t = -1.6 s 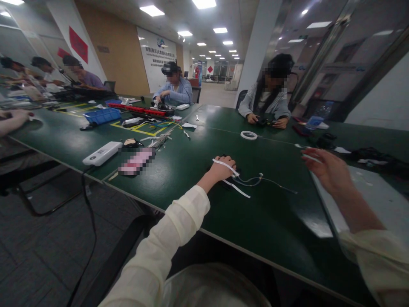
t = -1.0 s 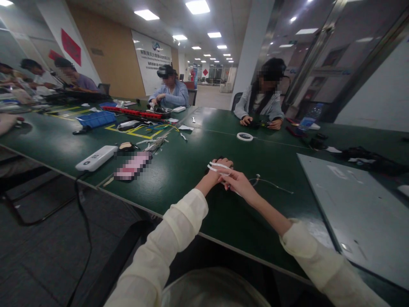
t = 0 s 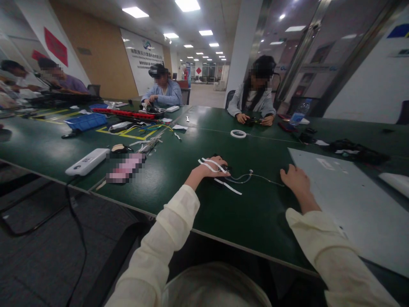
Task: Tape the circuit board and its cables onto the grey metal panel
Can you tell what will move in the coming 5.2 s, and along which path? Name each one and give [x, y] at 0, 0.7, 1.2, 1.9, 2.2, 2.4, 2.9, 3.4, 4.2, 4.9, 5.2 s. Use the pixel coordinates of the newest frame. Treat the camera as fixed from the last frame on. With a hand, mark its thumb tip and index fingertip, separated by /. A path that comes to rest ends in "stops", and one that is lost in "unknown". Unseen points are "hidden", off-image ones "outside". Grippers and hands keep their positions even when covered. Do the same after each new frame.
circuit board with black bracket and cables: [220, 169] [220, 168] [220, 169] [218, 170] [216, 165] [213, 156] [214, 155] [221, 162] [226, 173] [226, 176] [226, 177]
grey metal panel: [348, 203] [346, 201] [328, 195] [325, 193] [319, 191] [312, 189] [291, 182] [262, 183] [237, 182] [233, 182] [233, 181]
white tape strip: [228, 186] [228, 186] [228, 186] [233, 185] [232, 177] [231, 162] [231, 161] [239, 171] [243, 187] stops
white tape strip: [214, 163] [211, 162] [211, 163] [211, 161] [207, 157] [201, 150] [201, 151] [209, 155] [217, 166] stops
white tape strip: [207, 165] [203, 163] [205, 164] [203, 163] [200, 161] [193, 156] [194, 157] [201, 161] [211, 169] [207, 165] [208, 166]
left hand: [230, 176]/[228, 167] [225, 177]/[227, 166] [224, 181]/[227, 167] [227, 179]/[224, 166] [225, 171]/[223, 157] [220, 157]/[217, 143] [221, 156]/[217, 143] [228, 165]/[224, 150] [233, 179]/[229, 167] [233, 166]/[229, 152] [231, 172]/[229, 161]
right hand: [283, 171]/[290, 168] [281, 169]/[282, 165] [271, 172]/[266, 167] [268, 172]/[262, 168] [267, 170]/[261, 166] [266, 168]/[262, 165] [249, 173]/[243, 170] [229, 192]/[221, 188] [222, 213]/[211, 207] stops

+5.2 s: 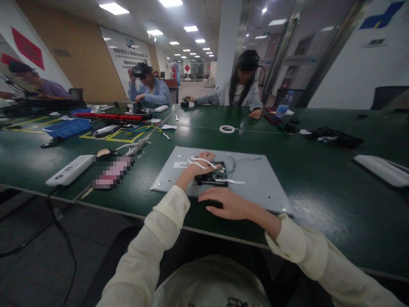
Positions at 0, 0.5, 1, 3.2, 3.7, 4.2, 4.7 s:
circuit board with black bracket and cables: [215, 172] [212, 172] [216, 169] [226, 175] [224, 173] stops
white tape strip: [230, 181] hidden hidden [218, 159] [214, 157] [209, 158] [205, 158]
white tape strip: [204, 160] [205, 162] [204, 159] [207, 161] [207, 162] [206, 160] [197, 153]
left hand: [219, 167]/[217, 157] [217, 166]/[218, 156] [215, 164]/[214, 161] [218, 163]/[215, 163] [219, 164]/[215, 162] [214, 163]/[213, 163] [201, 153]/[204, 151]
right hand: [208, 209]/[197, 203] [216, 187]/[208, 181] [220, 181]/[219, 175] [234, 166]/[233, 155] [221, 177]/[223, 161] [229, 178]/[232, 160] [227, 178]/[227, 161]

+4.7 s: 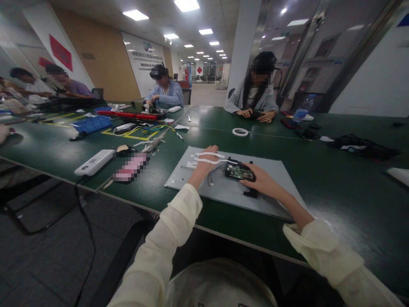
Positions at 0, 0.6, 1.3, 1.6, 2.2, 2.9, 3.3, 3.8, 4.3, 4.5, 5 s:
left hand: [215, 154]/[218, 153] [227, 158]/[228, 157] [223, 155]/[227, 154] [211, 150]/[216, 149] [217, 155]/[222, 154] [218, 158]/[222, 157] [220, 158]/[224, 158] [222, 161]/[223, 161] stops

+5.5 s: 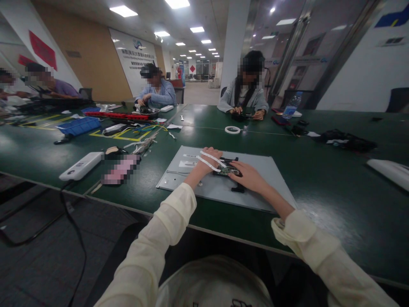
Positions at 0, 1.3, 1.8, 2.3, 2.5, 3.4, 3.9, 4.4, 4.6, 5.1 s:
white tape strip: [212, 157] [206, 149] [207, 150] [208, 150] [204, 151] [203, 155] stops
white tape strip: [208, 164] [199, 156] [198, 157] [199, 156] [199, 158] [201, 162] stops
left hand: [218, 159]/[219, 160] [226, 152]/[223, 152] [224, 157]/[219, 159] [221, 154]/[218, 160] [216, 154]/[214, 160] [213, 158]/[211, 161] stops
right hand: [229, 174]/[230, 164] [233, 149]/[230, 151] [236, 150]/[237, 152] [235, 152]/[234, 154] [230, 152]/[229, 153] [224, 156]/[223, 155] stops

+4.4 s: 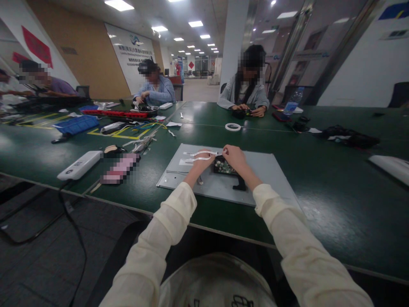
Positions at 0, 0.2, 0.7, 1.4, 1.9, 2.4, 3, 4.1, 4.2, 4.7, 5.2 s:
white tape strip: [203, 152] [204, 153] [204, 153] [204, 153] [203, 152] [204, 153] [207, 152] [239, 157] [240, 157] [239, 158] [241, 161]
white tape strip: [200, 159] [202, 160] [202, 160] [202, 159] [201, 159] [203, 160] [206, 162] [211, 166] [212, 167] [216, 166] [220, 163]
left hand: [214, 155]/[211, 158] [214, 156]/[211, 158] [215, 157]/[212, 159] [215, 156]/[210, 158] [215, 157]/[209, 159] [212, 157]/[208, 158] [214, 154]/[211, 156] [225, 155]/[230, 150] [226, 156]/[231, 150] [232, 159]/[235, 153] [235, 161]/[237, 157]
right hand: [224, 153]/[223, 152] [223, 154]/[223, 153] [224, 154]/[224, 153] [224, 153]/[224, 153] [226, 153]/[227, 155] [226, 146]/[224, 148] [220, 156]/[221, 160] [245, 165]/[243, 165] [245, 164]/[243, 164] [243, 165]/[242, 168] [245, 166]/[244, 170]

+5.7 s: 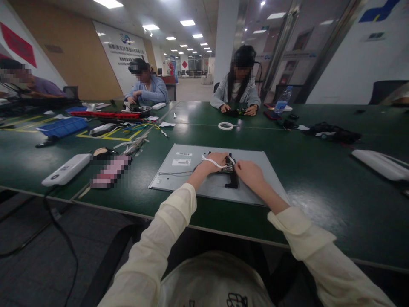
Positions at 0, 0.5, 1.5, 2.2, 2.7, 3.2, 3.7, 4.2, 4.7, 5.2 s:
white tape strip: [213, 162] [214, 162] [213, 166] [229, 168] [236, 176] stops
left hand: [225, 160]/[228, 156] [225, 161]/[229, 156] [223, 158]/[225, 154] [232, 158]/[226, 169] [229, 173]/[227, 180] [231, 177]/[227, 178] [227, 179]/[223, 179] [221, 180]/[220, 180] stops
right hand: [236, 165]/[238, 170] [236, 167]/[239, 169] [223, 169]/[226, 179] [240, 165]/[247, 174] [242, 174]/[249, 180] [240, 176]/[245, 182] [241, 176]/[249, 179] [246, 175]/[251, 179] [242, 176]/[248, 180] [246, 172]/[251, 176]

